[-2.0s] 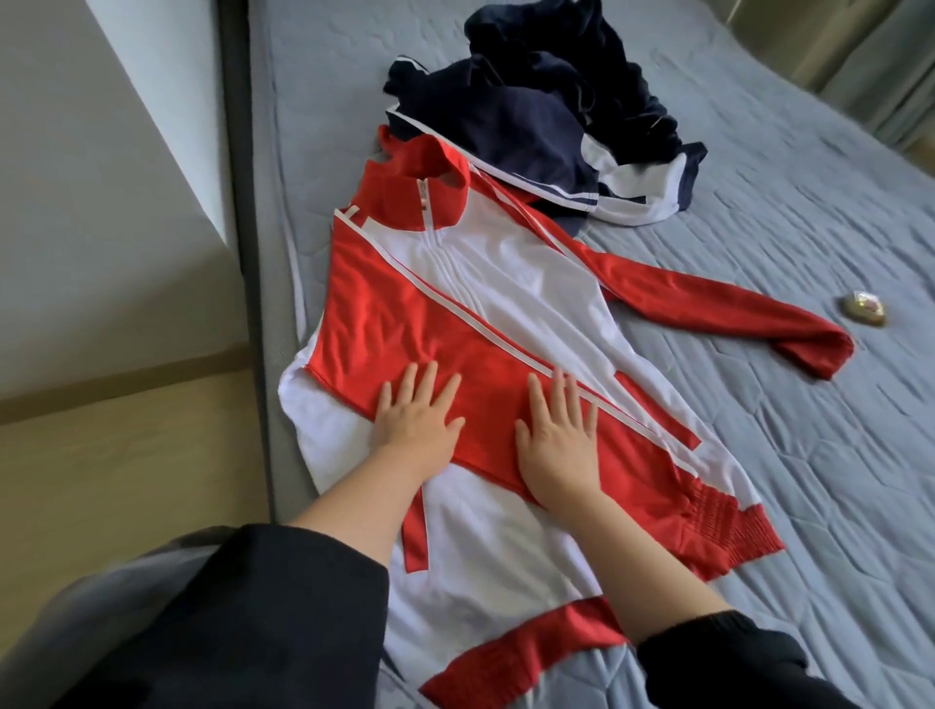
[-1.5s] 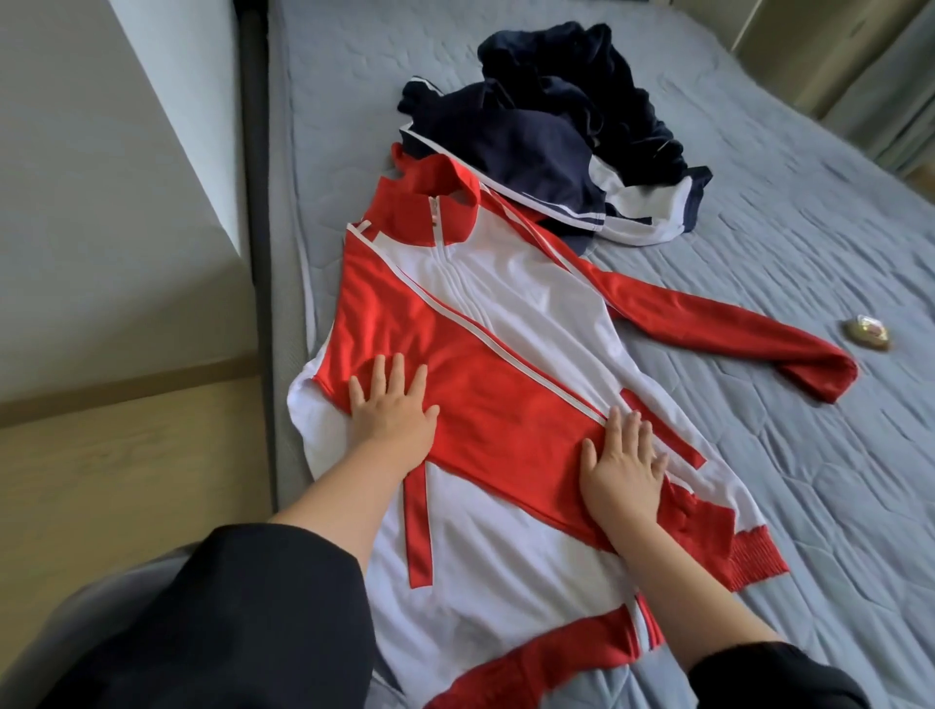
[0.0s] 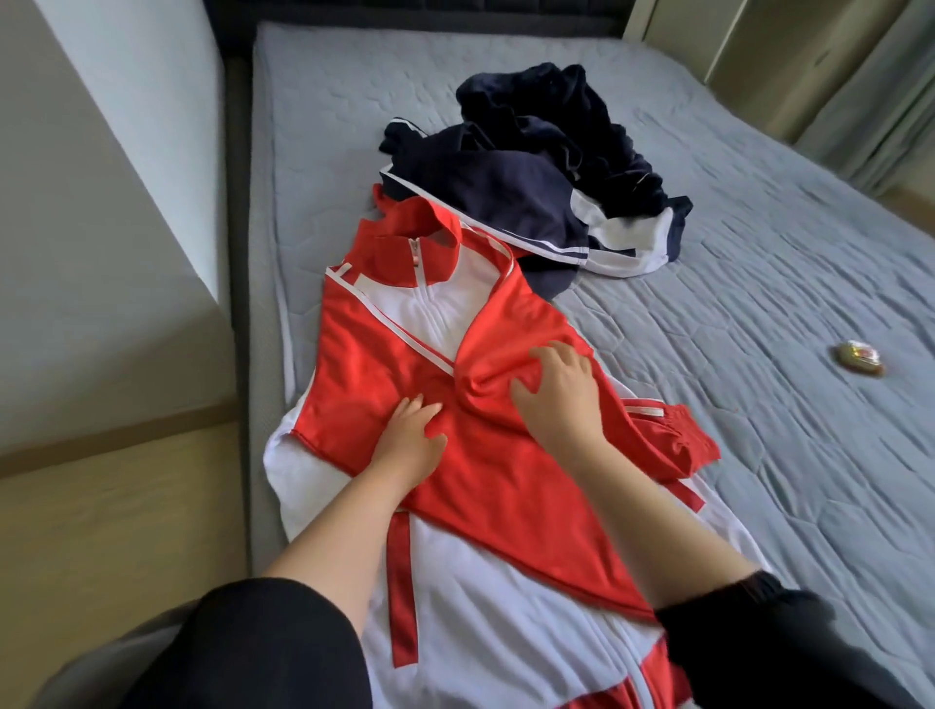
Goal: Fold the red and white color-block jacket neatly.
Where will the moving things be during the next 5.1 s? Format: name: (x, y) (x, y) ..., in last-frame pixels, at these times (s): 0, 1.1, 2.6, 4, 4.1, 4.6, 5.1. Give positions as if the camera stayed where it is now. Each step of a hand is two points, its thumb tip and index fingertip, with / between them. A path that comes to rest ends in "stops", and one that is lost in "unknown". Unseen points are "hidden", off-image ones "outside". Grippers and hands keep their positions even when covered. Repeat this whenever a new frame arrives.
red and white jacket: (489, 453) (496, 488) (484, 497) (489, 491) (492, 483) (488, 455) (478, 440)
left hand: (442, 432)/(436, 399) (460, 436)/(475, 471) (419, 488)/(436, 511) (437, 474)/(418, 489) (438, 461)/(418, 480) (472, 402)/(455, 395) (460, 377)/(463, 389)
right hand: (515, 380)/(531, 356) (514, 472)/(506, 473) (487, 538)/(477, 513) (574, 482)/(569, 502) (574, 458)/(568, 477) (547, 401)/(537, 400) (545, 391)/(540, 391)

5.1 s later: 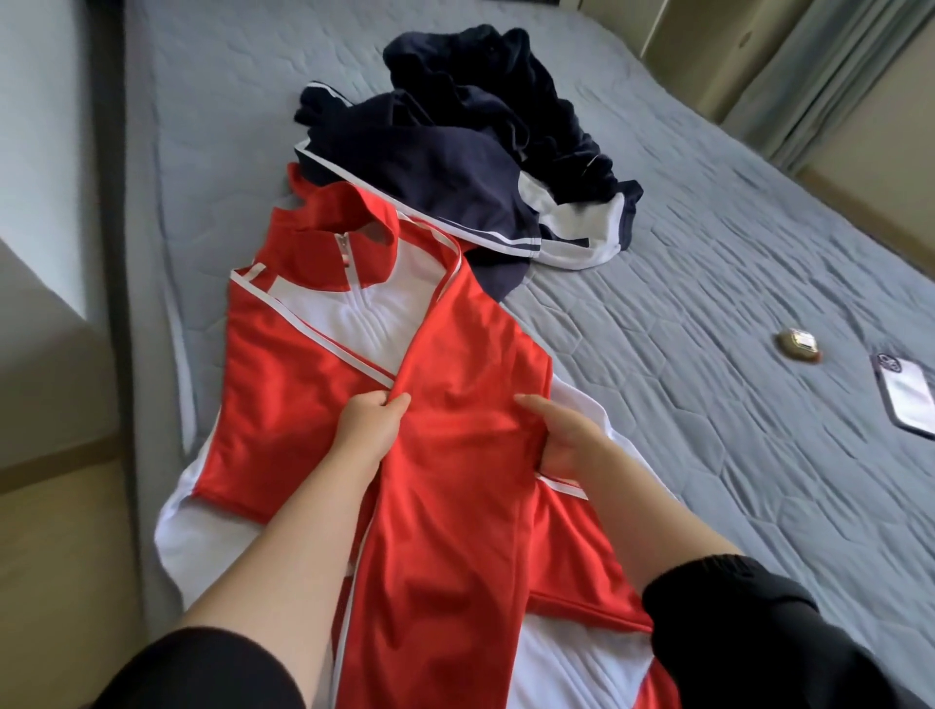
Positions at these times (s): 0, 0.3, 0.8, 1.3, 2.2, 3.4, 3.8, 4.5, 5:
red and white jacket: (431, 468) (432, 467) (436, 455) (432, 465) (402, 455) (421, 487) stops
left hand: (407, 396)/(410, 409) (395, 399)/(399, 410) (398, 405)/(404, 415) (397, 415)/(385, 369) (302, 409)/(281, 367) (333, 363)/(271, 348) (351, 456)/(364, 437) (224, 417)/(220, 425) (299, 399)/(269, 359)
right hand: (503, 405)/(497, 405) (548, 332)/(507, 361) (536, 334)/(531, 341) (467, 406)/(485, 367) (340, 331)/(332, 274) (450, 377)/(472, 353) (486, 358)/(485, 360) (484, 341)/(487, 356) (430, 362)/(441, 324)

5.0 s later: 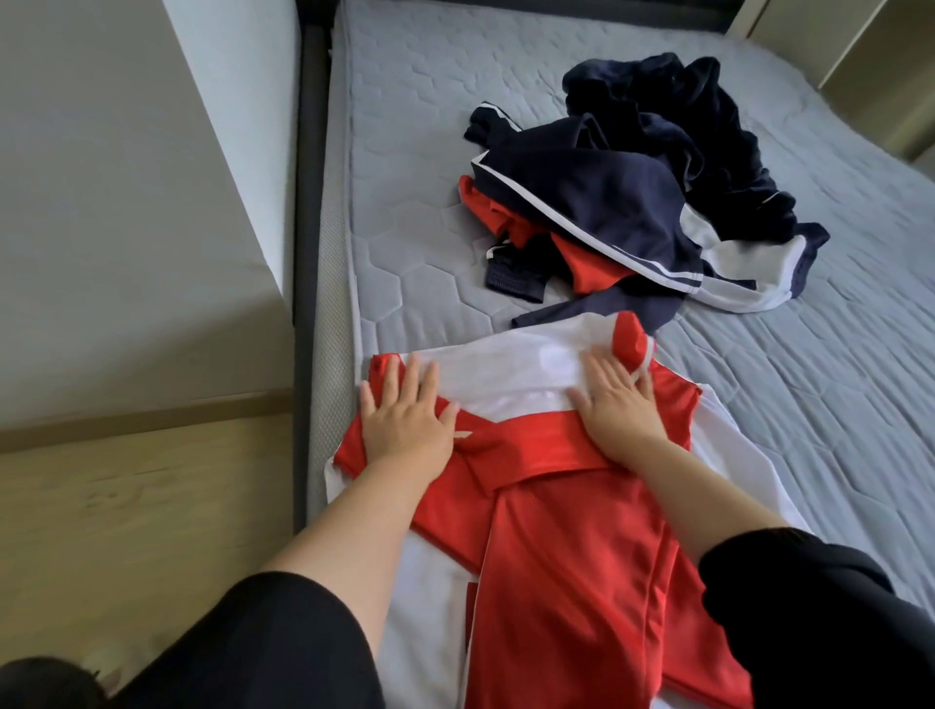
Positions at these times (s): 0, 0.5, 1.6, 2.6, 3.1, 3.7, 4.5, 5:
red and white jacket: (555, 512) (551, 502) (543, 475) (568, 474) (567, 466) (567, 518) (555, 535) (547, 532)
left hand: (449, 398)/(426, 356) (450, 379)/(428, 321) (408, 286)/(413, 278) (492, 545)/(504, 529) (516, 554)/(541, 505) (457, 608)/(462, 589) (546, 548)/(532, 477) (545, 547)/(532, 477)
right hand: (573, 385)/(587, 349) (549, 371)/(523, 311) (622, 300)/(610, 291) (735, 511)/(727, 500) (666, 569)/(655, 471) (673, 635)/(659, 623) (794, 480)/(791, 502) (740, 534)/(738, 536)

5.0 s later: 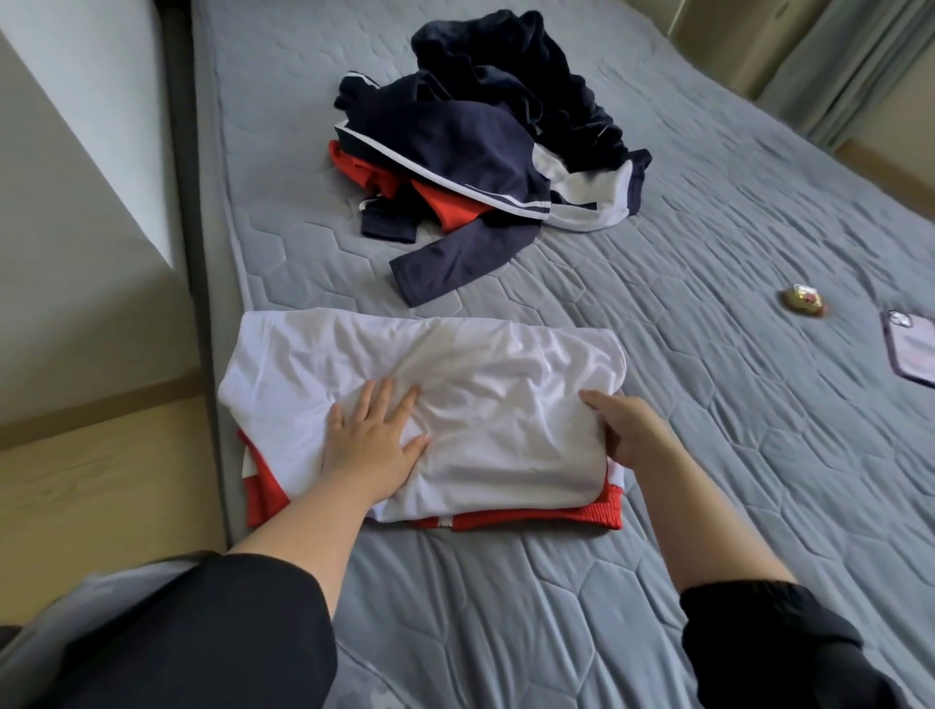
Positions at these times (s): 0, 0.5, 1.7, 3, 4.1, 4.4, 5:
red and white jacket: (431, 420) (434, 419) (436, 421) (458, 415) (438, 398) (358, 397) (404, 411)
left hand: (425, 427)/(412, 378) (422, 427)/(410, 376) (423, 431)/(415, 382) (306, 386)/(275, 385) (295, 328)/(301, 325) (253, 308)/(258, 306) (366, 379)/(390, 363)
right hand: (576, 390)/(581, 396) (609, 431)/(630, 399) (552, 364)/(575, 349) (415, 384)/(418, 352) (399, 353)/(405, 338) (358, 335)/(342, 340) (475, 360)/(441, 369)

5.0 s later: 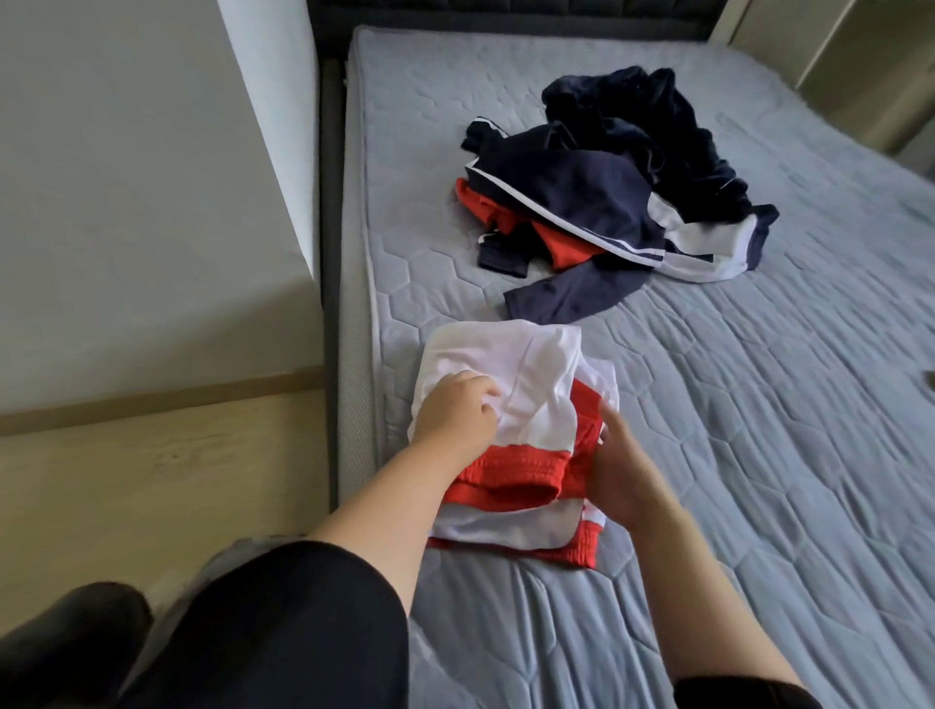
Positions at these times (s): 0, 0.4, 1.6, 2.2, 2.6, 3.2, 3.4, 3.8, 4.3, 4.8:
red and white jacket: (511, 439) (514, 437) (524, 446) (522, 449) (530, 449) (557, 445) (554, 464) (559, 465) (563, 465) (540, 419)
left hand: (480, 402)/(501, 390) (466, 381)/(453, 354) (535, 455)/(523, 402) (533, 475)/(526, 420) (495, 415)/(480, 378) (488, 409)/(463, 381) (494, 427)/(480, 425) (510, 463)/(459, 431) (531, 495)/(523, 490) (505, 402)/(501, 399)
right hand: (590, 401)/(551, 404) (526, 463)/(532, 415) (608, 435)/(602, 447) (570, 355)/(573, 322) (485, 364)/(514, 362) (600, 356)/(621, 378) (629, 401)/(645, 405) (553, 418)/(549, 376) (609, 418)/(629, 450) (602, 395)/(610, 421)

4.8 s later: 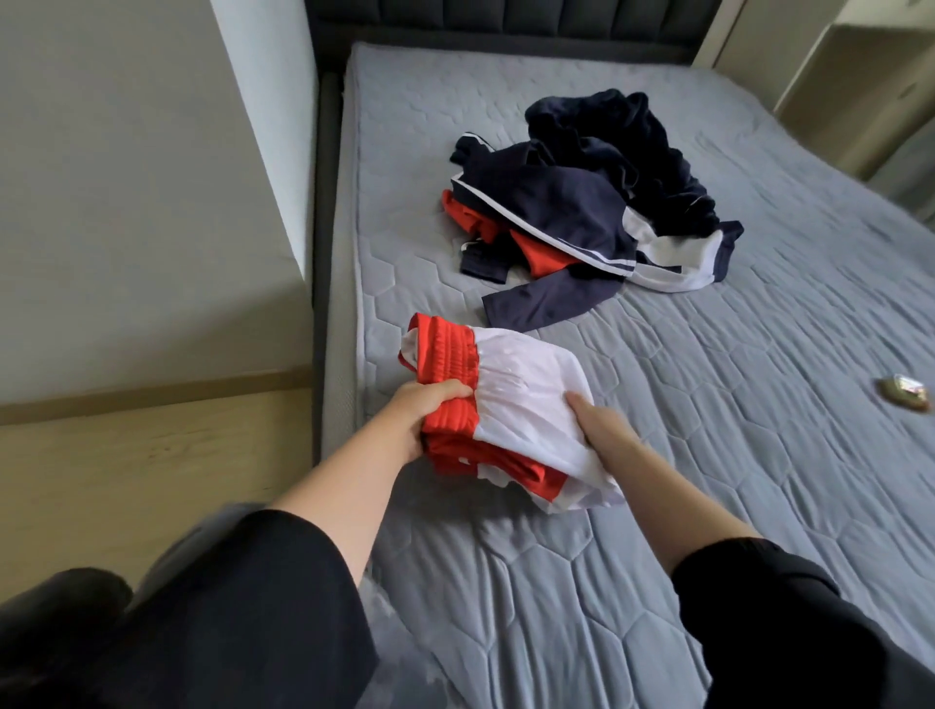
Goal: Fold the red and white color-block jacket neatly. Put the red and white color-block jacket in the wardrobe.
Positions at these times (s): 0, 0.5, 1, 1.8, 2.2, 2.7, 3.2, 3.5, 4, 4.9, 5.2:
red and white jacket: (508, 412) (209, 290) outside hidden hidden hidden hidden hidden hidden hidden hidden
left hand: (472, 394)/(470, 392) (178, 277)/(171, 260) outside unknown
right hand: (567, 392)/(577, 417) (286, 288)/(298, 272) outside unknown

